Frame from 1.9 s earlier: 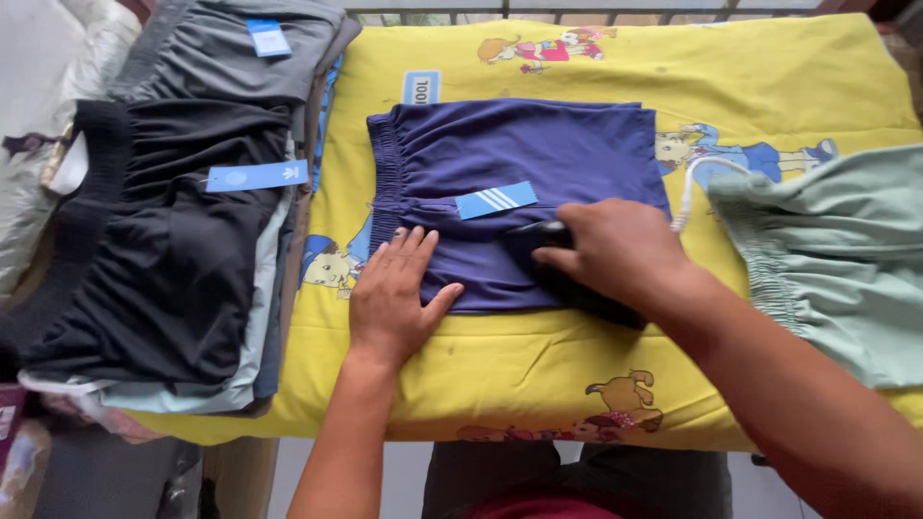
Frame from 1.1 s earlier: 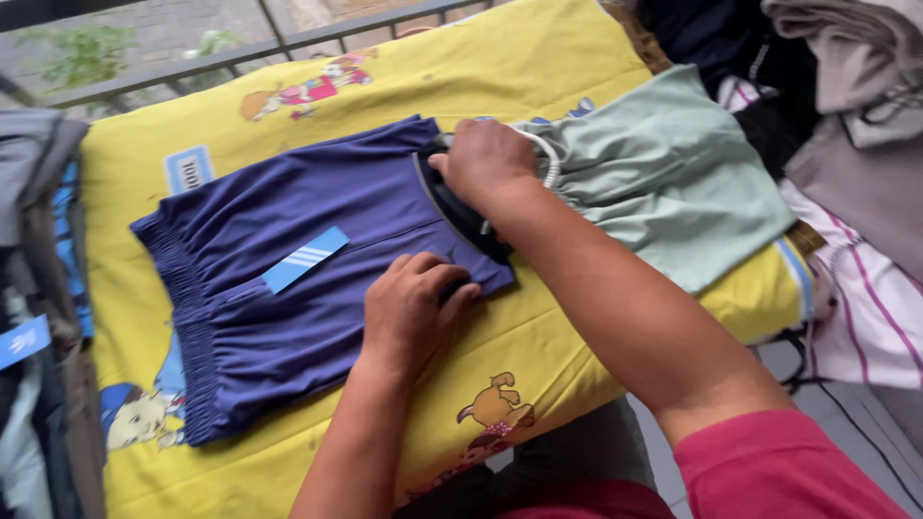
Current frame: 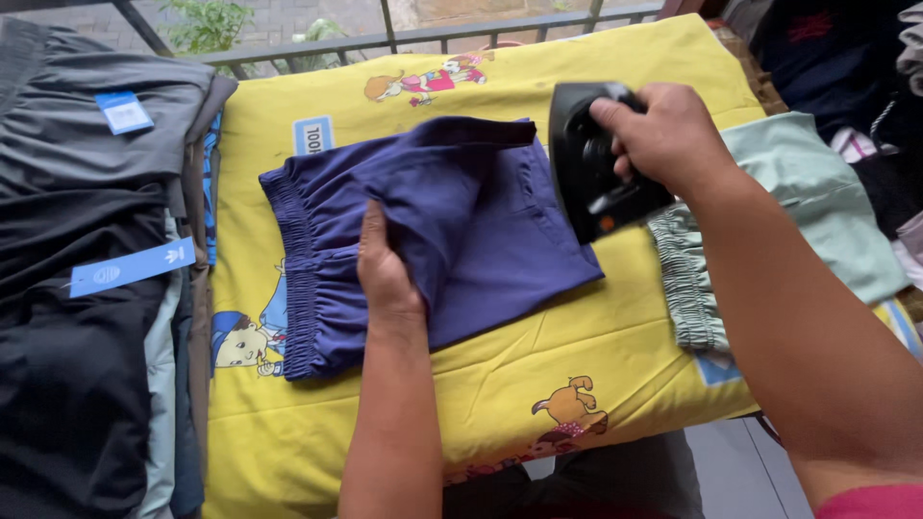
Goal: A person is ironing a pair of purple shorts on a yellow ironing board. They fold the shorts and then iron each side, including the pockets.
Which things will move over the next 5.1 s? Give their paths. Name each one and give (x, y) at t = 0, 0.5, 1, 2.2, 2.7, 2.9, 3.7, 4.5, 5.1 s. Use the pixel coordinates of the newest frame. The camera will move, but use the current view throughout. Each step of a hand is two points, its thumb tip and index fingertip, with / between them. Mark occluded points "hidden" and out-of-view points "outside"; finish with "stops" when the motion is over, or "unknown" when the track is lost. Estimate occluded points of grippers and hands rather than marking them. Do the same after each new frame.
black clothes iron: (603, 161) (532, 196) (528, 235) (408, 328) (482, 306) (523, 257) (516, 179) (485, 183) (466, 184)
left hand: (377, 205)/(387, 192) (296, 217)/(316, 208) (413, 273)/(327, 221) (189, 370)/(221, 300) (334, 331)/(308, 288) (449, 328)/(427, 274) (531, 323)/(516, 270) (321, 148)/(316, 145) (297, 213)/(254, 211)
right hand: (597, 104)/(614, 130) (508, 147)/(544, 150) (499, 212)/(525, 187) (377, 340)/(386, 305) (431, 310)/(463, 283) (491, 236)/(530, 217) (478, 164)/(509, 151) (454, 162)/(478, 151) (434, 165)/(458, 149)

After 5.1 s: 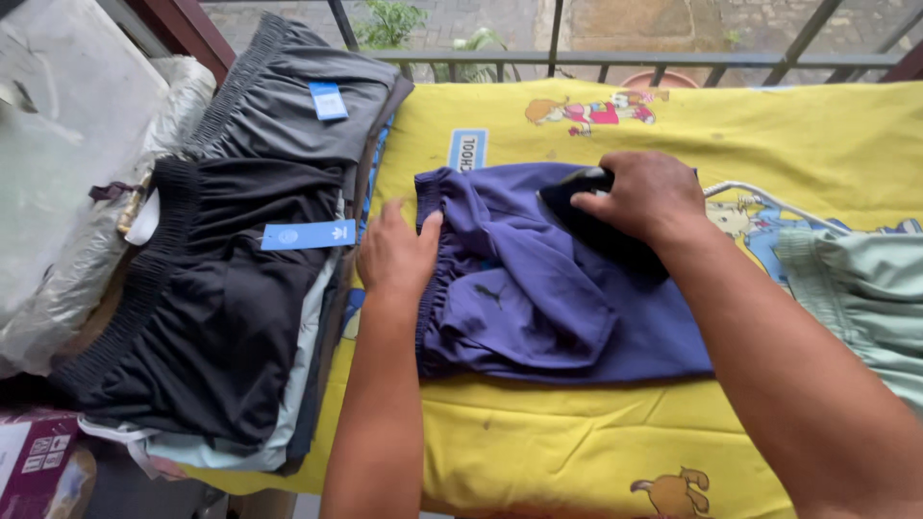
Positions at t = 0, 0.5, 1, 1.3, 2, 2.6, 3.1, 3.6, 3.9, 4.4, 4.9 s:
purple shorts: (555, 277) (555, 277) (555, 277) (555, 277) (555, 277) (566, 274) (565, 268) (557, 270) (558, 264) (572, 274) (623, 314)
black clothes iron: (606, 223) (531, 206) (534, 202) (644, 197) (797, 139) stops
left hand: (439, 217)/(402, 207) (427, 234)/(411, 235) (443, 259)/(400, 211) (445, 263)/(399, 210) (485, 262)/(470, 249) (493, 246)/(490, 228) (509, 270)/(519, 244) (509, 277)/(515, 247) (555, 314)/(557, 281) (670, 348)/(680, 292) (714, 448)/(743, 388)
right hand: (579, 199)/(606, 187) (499, 193)/(530, 176) (507, 183)/(538, 171) (612, 171)/(662, 162) (828, 148)/(837, 170) (641, 193)/(648, 187) (596, 312)/(606, 267) (733, 341)/(725, 351) (715, 304)/(759, 319) (733, 311)/(736, 296) (719, 241)/(756, 227)

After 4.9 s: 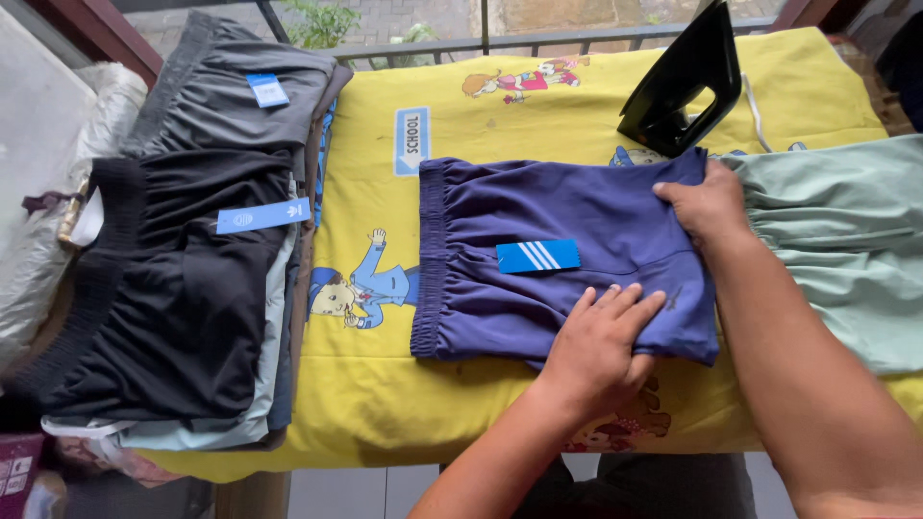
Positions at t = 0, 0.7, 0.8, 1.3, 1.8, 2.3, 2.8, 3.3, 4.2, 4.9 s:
purple shorts: (565, 259) (555, 257) (552, 246) (554, 248) (544, 239) (551, 232) (533, 175) (518, 173) (532, 233) (538, 220)
left hand: (649, 352)/(666, 296) (439, 173)/(427, 174) (429, 160)/(418, 162) (494, 193)/(472, 139) (548, 318)/(520, 307) (504, 270)/(475, 279) (395, 174)/(411, 130) (403, 232)/(419, 195) (418, 183)/(417, 174) (423, 173)/(409, 149)
right hand: (642, 185)/(671, 168) (631, 167)/(645, 160) (632, 155)/(648, 151) (644, 193)/(640, 182) (552, 176)/(548, 141) (571, 151)/(569, 154) (605, 87)/(595, 65) (599, 208)/(602, 181) (586, 178)/(599, 161) (614, 173)/(632, 139)

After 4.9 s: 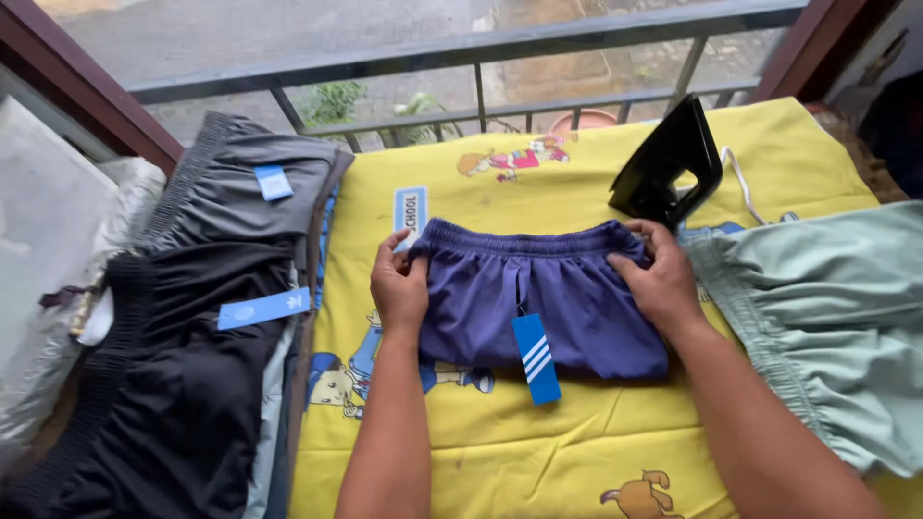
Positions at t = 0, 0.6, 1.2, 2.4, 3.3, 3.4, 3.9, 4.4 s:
purple shorts: (537, 300) (525, 306) (538, 362) stops
black clothes iron: (671, 169) (671, 169) (671, 169) (671, 169) (623, 340) (636, 369) (603, 357) (557, 298)
left hand: (423, 256)/(409, 234) (444, 323)/(415, 305) (528, 335)/(495, 285) (565, 397)/(534, 310) (551, 374)/(515, 305) (553, 372)/(516, 304) (504, 388)/(455, 338) (507, 394)/(444, 333)
right hand: (609, 252)/(625, 219) (641, 350)/(616, 334) (547, 330)/(561, 278) (694, 205)/(757, 195) (602, 292)/(642, 284) (615, 323)/(653, 315) (587, 326)/(608, 303) (521, 270)/(547, 249)

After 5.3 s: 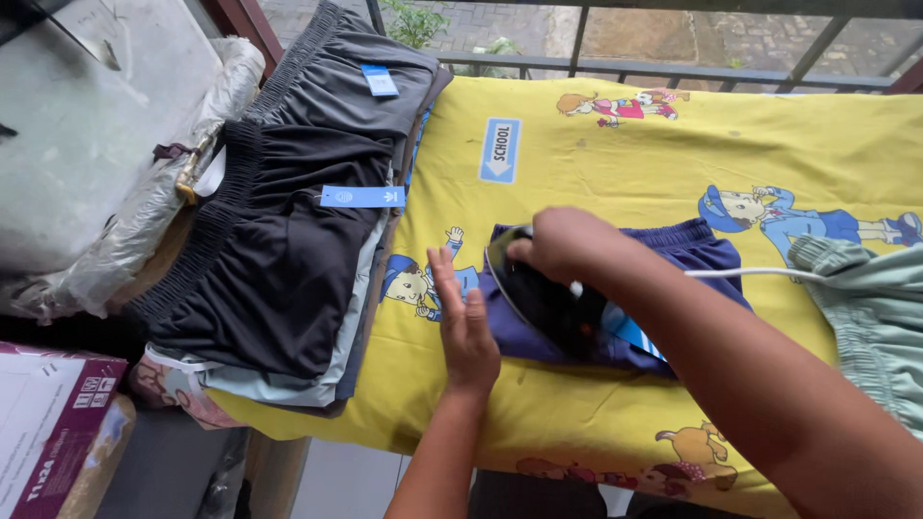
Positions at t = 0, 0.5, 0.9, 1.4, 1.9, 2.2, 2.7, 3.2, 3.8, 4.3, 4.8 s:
purple shorts: (613, 296) (613, 296) (613, 296) (613, 296) (619, 297) (624, 293) (621, 290) (588, 290) (536, 316) (519, 336) (476, 311)
black clothes iron: (545, 291) (533, 334) (640, 283) (719, 299) (762, 173) (796, 209) stops
left hand: (472, 292)/(432, 251) (398, 313)/(378, 268) (596, 321)/(549, 248) (597, 330)/(556, 272) (530, 258)/(481, 226) (525, 252)/(515, 252) (540, 259)/(536, 246) (499, 268)/(483, 251) (453, 305)/(432, 302) (436, 336)/(417, 323) (428, 352)/(399, 327)
right hand: (509, 255)/(547, 251) (489, 328)/(503, 304) (602, 247)/(632, 240) (707, 251)/(747, 255) (794, 158)/(813, 167) (820, 225)/(837, 243) (742, 265)/(755, 272) (639, 227)/(639, 221) (565, 252)/(585, 243) (547, 268)/(575, 254) (533, 201)/(540, 187)

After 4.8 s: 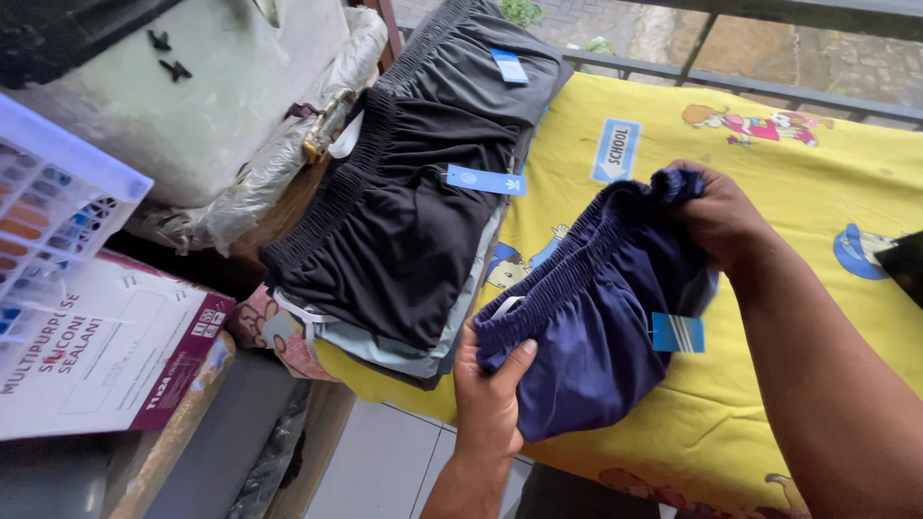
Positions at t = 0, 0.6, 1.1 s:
purple shorts: (594, 310) (390, 166) (398, 215)
left hand: (535, 342)/(507, 313) (313, 235)/(291, 225) (392, 291)/(284, 272)
right hand: (651, 207)/(666, 193) (400, 73)/outside (457, 116)/(464, 91)

